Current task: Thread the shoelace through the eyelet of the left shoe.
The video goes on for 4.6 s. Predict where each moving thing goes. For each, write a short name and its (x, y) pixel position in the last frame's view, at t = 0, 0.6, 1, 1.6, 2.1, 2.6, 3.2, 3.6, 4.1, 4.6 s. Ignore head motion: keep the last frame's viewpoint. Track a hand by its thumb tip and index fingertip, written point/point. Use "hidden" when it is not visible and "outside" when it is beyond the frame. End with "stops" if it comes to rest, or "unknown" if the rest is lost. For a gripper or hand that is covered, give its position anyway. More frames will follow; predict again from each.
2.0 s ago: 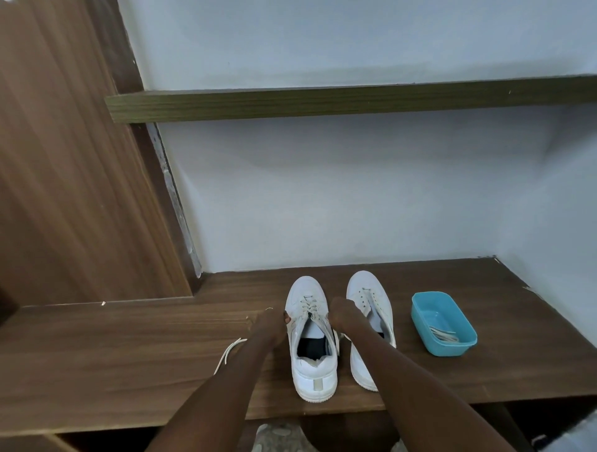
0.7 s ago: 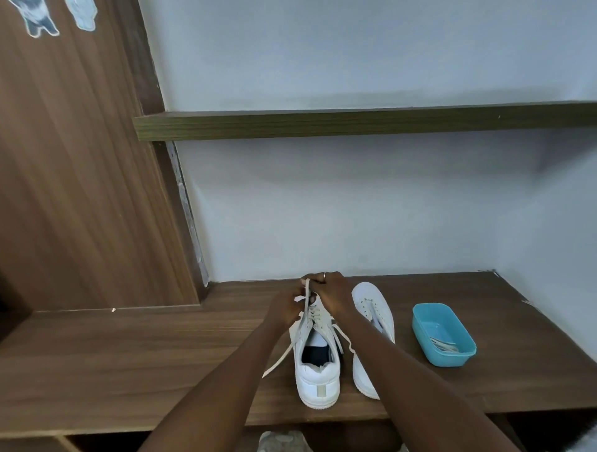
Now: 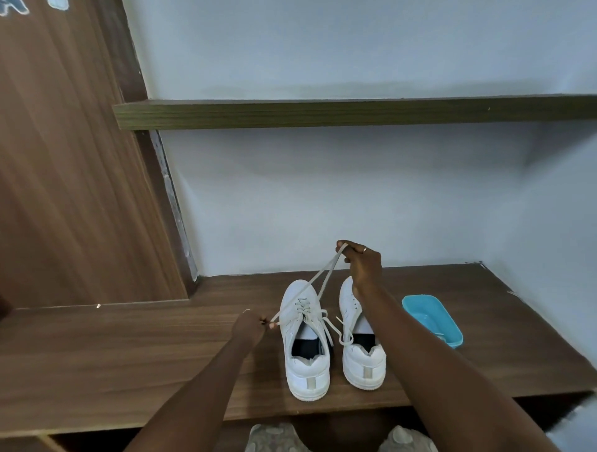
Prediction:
white shoelace: (310, 294) (315, 298) (306, 300) (303, 309) (303, 312) (305, 310) (308, 308) (310, 311) (322, 313) (319, 317)
left hand: (272, 323)/(270, 331) (315, 278)/(321, 275) (298, 289)/(302, 299) (291, 286)/(295, 284) (296, 310)/(299, 313) (297, 322)/(298, 332) (307, 317)/(309, 323) (305, 317)/(308, 318) (303, 313)/(305, 317) (295, 311)/(295, 315)
right hand: (339, 247)/(338, 242) (322, 261)/(320, 256) (327, 253)/(327, 252) (316, 280)/(315, 277) (312, 308)/(313, 306) (319, 325)/(319, 320) (319, 326)/(318, 319) (331, 322)/(321, 323) (355, 301)/(349, 296) (357, 285)/(354, 283)

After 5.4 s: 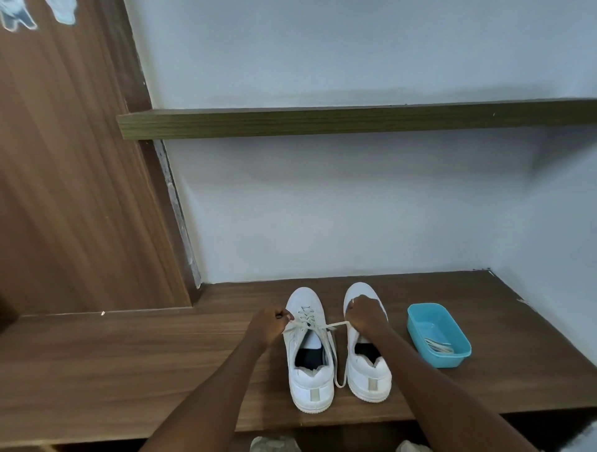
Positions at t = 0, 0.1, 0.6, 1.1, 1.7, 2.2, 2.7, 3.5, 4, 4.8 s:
white shoelace: (322, 326) (319, 325) (310, 324) (316, 327) (312, 323) (318, 327) (311, 322) (312, 327) (316, 325) (328, 310)
left hand: (287, 314)/(280, 323) (288, 315)/(286, 323) (288, 315)/(294, 319) (288, 319)/(294, 322) (296, 318)/(302, 319) (294, 321)/(306, 319) (290, 323)/(304, 312) (303, 316)/(308, 316) (306, 312)/(309, 311) (320, 291)/(323, 297)
right hand: (355, 310)/(351, 318) (365, 305)/(365, 308) (329, 325)/(324, 329) (346, 315)/(342, 323) (328, 326)/(318, 331) (343, 320)/(346, 328) (335, 330)/(329, 332) (327, 335)/(326, 334) (314, 312)/(320, 316) (318, 254)/(333, 251)

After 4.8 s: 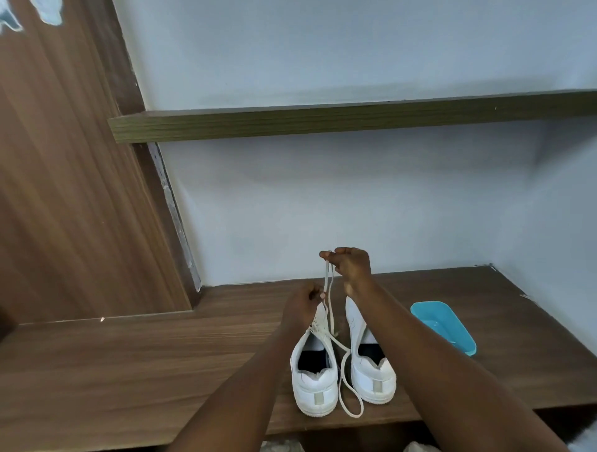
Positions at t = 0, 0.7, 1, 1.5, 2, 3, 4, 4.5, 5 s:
white shoelace: (330, 312) (339, 309) (340, 306) (346, 312) (338, 318) (308, 331) (305, 320) (305, 328) (306, 328)
left hand: (322, 293)/(325, 299) (335, 269)/(338, 272) (342, 301)/(334, 313) (342, 264)/(343, 263) (341, 288)/(341, 292) (299, 332)/(301, 344) (291, 334)/(298, 341) (266, 321)/(274, 319) (273, 331)/(281, 333)
right hand: (319, 255)/(334, 252) (331, 253)/(335, 248) (342, 239)/(347, 230) (336, 248)/(334, 241) (339, 240)/(338, 236) (315, 330)/(310, 336) (308, 327)/(305, 329) (316, 339)/(313, 325) (335, 325)/(320, 319)

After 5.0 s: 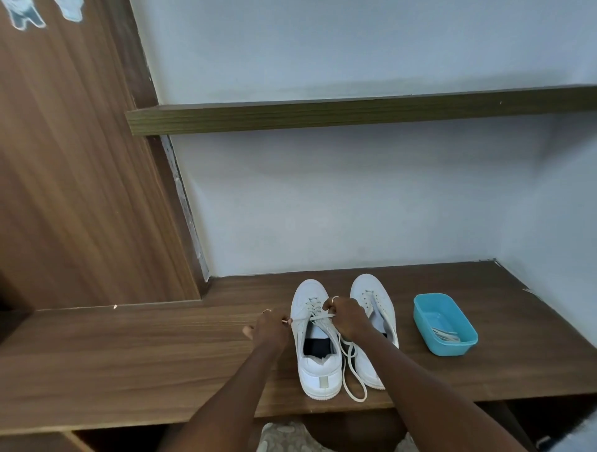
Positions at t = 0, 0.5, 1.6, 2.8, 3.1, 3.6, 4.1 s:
white shoelace: (312, 317) (302, 321) (298, 320) (312, 313) (313, 313) (265, 335) (264, 330)
left hand: (280, 319)/(287, 321) (232, 350)/(228, 343) (245, 332)/(247, 333) (280, 327)/(283, 320) (281, 333)/(285, 334) (302, 323)/(303, 332) (308, 318)/(310, 331)
right hand: (340, 314)/(325, 308) (346, 314)/(336, 317) (346, 322)/(338, 323) (336, 316)/(335, 321) (339, 317)/(336, 323) (325, 314)/(332, 324) (329, 317)/(330, 323)

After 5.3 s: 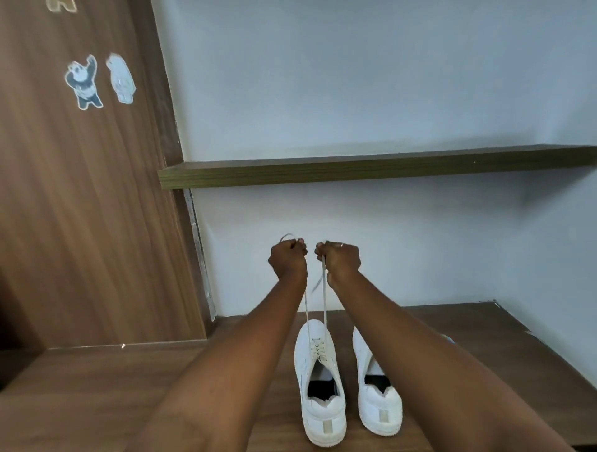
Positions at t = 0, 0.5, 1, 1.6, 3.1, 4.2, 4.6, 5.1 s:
white shoelace: (322, 312) (319, 258) (316, 253) (310, 274) (315, 345) (311, 347) (315, 349) (316, 348)
right hand: (315, 249)/(314, 249) (313, 142)/(315, 139) (320, 150)/(315, 147) (315, 209)/(319, 193) (309, 333)/(312, 334) (321, 346)/(318, 346) (323, 348)/(322, 357) (325, 349)/(324, 353)

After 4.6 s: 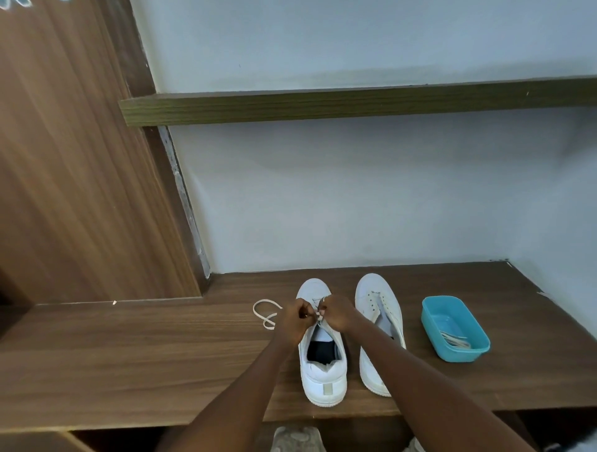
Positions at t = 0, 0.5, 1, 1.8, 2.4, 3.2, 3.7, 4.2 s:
white shoelace: (315, 311) (316, 310) (301, 313) (302, 315) (312, 314) (314, 319) (318, 313) (326, 311)
left hand: (312, 319)/(311, 315) (320, 316)/(317, 322) (279, 281)/(278, 292) (292, 306)/(288, 300) (289, 314)/(299, 313) (284, 328)/(292, 332) (294, 291)/(302, 304) (304, 294)/(314, 293)
right hand: (325, 310)/(323, 318) (326, 311)/(325, 316) (326, 307)/(326, 320) (327, 309)/(326, 318) (324, 309)/(322, 311) (337, 320)/(337, 324) (341, 306)/(348, 311) (362, 281)/(369, 280)

